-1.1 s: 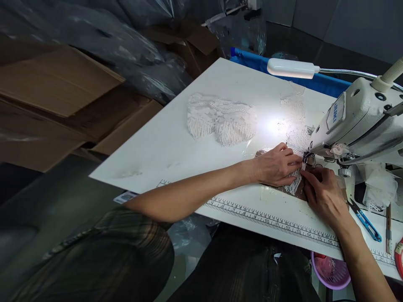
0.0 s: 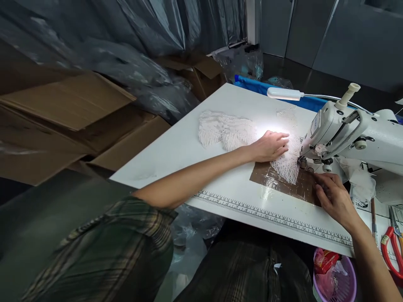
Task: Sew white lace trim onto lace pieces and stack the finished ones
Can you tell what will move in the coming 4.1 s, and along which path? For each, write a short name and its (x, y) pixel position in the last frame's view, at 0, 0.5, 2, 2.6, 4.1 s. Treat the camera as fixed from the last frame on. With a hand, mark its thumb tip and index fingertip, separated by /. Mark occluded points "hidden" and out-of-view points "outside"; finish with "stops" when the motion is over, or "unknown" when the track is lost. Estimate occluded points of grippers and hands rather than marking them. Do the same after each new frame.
white lace piece: (288, 163) (291, 163) (292, 162) (291, 162) (290, 154)
left hand: (286, 150)/(287, 147) (291, 173)/(288, 175) (291, 178)/(286, 179) (283, 188)/(286, 184) (288, 185)/(291, 173)
right hand: (317, 185)/(312, 173) (294, 187)/(295, 177) (304, 178)/(294, 170) (302, 182)/(291, 174) (302, 179)/(293, 169)

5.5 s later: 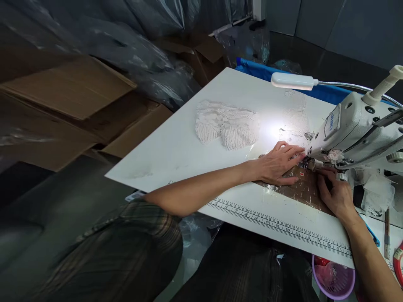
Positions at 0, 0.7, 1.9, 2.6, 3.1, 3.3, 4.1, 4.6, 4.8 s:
white lace piece: hidden hidden (239, 129) (300, 186) (304, 186) (298, 187) (288, 178) stops
left hand: (297, 179)/(306, 157) (298, 169)/(307, 144) (254, 141)/(260, 145) (289, 180)/(286, 172) (292, 191)/(295, 181) (297, 174)/(295, 170) (294, 175)/(289, 154) (292, 175)/(288, 156) (286, 176)/(286, 157)
right hand: (319, 176)/(315, 172) (315, 179)/(313, 172) (306, 188)/(303, 181) (311, 183)/(315, 186) (323, 180)/(322, 178) (313, 177)/(313, 176) (306, 178)/(298, 168) (304, 183)/(296, 172) (305, 184)/(296, 173)

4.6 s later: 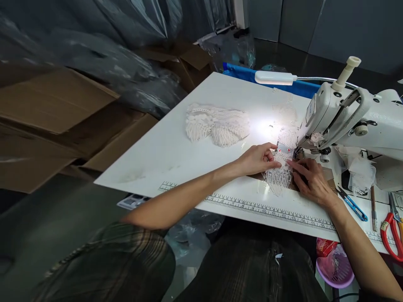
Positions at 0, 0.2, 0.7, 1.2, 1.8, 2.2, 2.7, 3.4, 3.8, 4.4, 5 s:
left hand: (283, 166)/(279, 149) (278, 167)/(277, 151) (276, 167)/(275, 150) (275, 169)/(275, 151) (275, 169)/(276, 152) (274, 169)/(275, 151) (277, 170)/(276, 151) (285, 170)/(285, 166) (285, 174)/(286, 163) (287, 168)/(291, 160) (287, 168)/(292, 160)
right hand: (295, 173)/(287, 163) (296, 173)/(287, 165) (294, 172)/(287, 160) (297, 169)/(288, 156) (296, 173)/(287, 165) (300, 173)/(289, 167) (295, 180)/(283, 174) (295, 180)/(283, 173) (294, 180)/(283, 172) (296, 176)/(288, 169) (297, 176)/(287, 169)

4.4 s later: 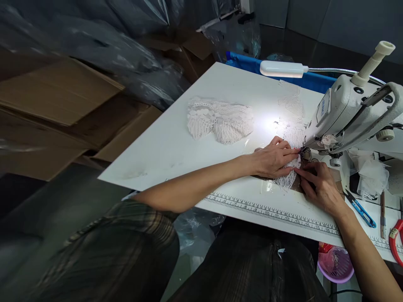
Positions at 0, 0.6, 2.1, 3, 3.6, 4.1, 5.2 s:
white lace piece: (288, 169) (290, 168) (292, 160) (294, 153) (293, 156) (293, 153) (293, 152)
left hand: (292, 168)/(296, 159) (292, 167)/(297, 159) (297, 160)/(299, 153) (294, 175)/(292, 171) (297, 167)/(296, 167) (295, 169)/(293, 172) (290, 180)/(290, 178)
right hand: (302, 177)/(293, 169) (303, 176)/(292, 168) (302, 170)/(297, 158) (312, 173)/(304, 166) (302, 172)/(299, 170) (302, 181)/(291, 175) (306, 173)/(296, 165)

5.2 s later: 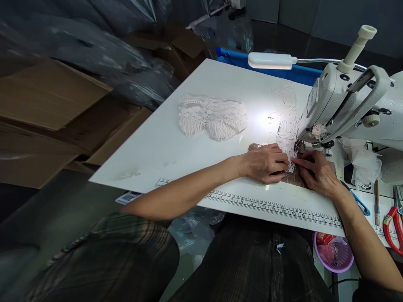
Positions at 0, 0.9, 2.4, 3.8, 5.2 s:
white lace piece: (287, 146) (287, 140) (287, 131) (281, 136) (266, 153)
left hand: (285, 174)/(285, 172) (284, 174)/(287, 168) (287, 169)/(294, 152) (279, 124)/(276, 125) (260, 132)/(267, 131)
right hand: (301, 166)/(291, 159) (300, 165)/(291, 156) (314, 150)/(308, 158) (307, 162)/(301, 156) (306, 163)/(301, 157)

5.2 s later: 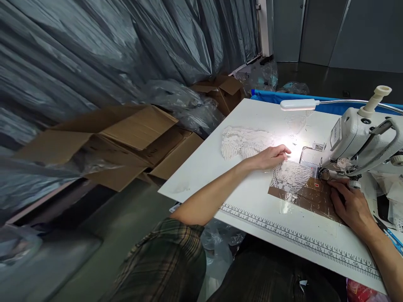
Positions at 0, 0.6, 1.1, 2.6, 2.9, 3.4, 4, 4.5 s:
white lace piece: (290, 177) (292, 176) (299, 152) (310, 156) stops
white lace piece: hidden hidden hidden (297, 224) (318, 198) (323, 195) (300, 189) (301, 189)
left hand: (285, 157)/(290, 155) (287, 162)/(291, 156) (299, 165)/(294, 153) (313, 216)/(316, 220) (301, 173)/(299, 174) (308, 204)/(309, 191) (299, 185)/(296, 166) (299, 185)/(295, 165)
right hand: (331, 189)/(325, 182) (331, 190)/(325, 181) (333, 187)/(327, 180) (308, 235)/(307, 223) (332, 194)/(335, 200) (332, 189)/(349, 194) (326, 185)/(322, 181) (322, 190)/(316, 177)

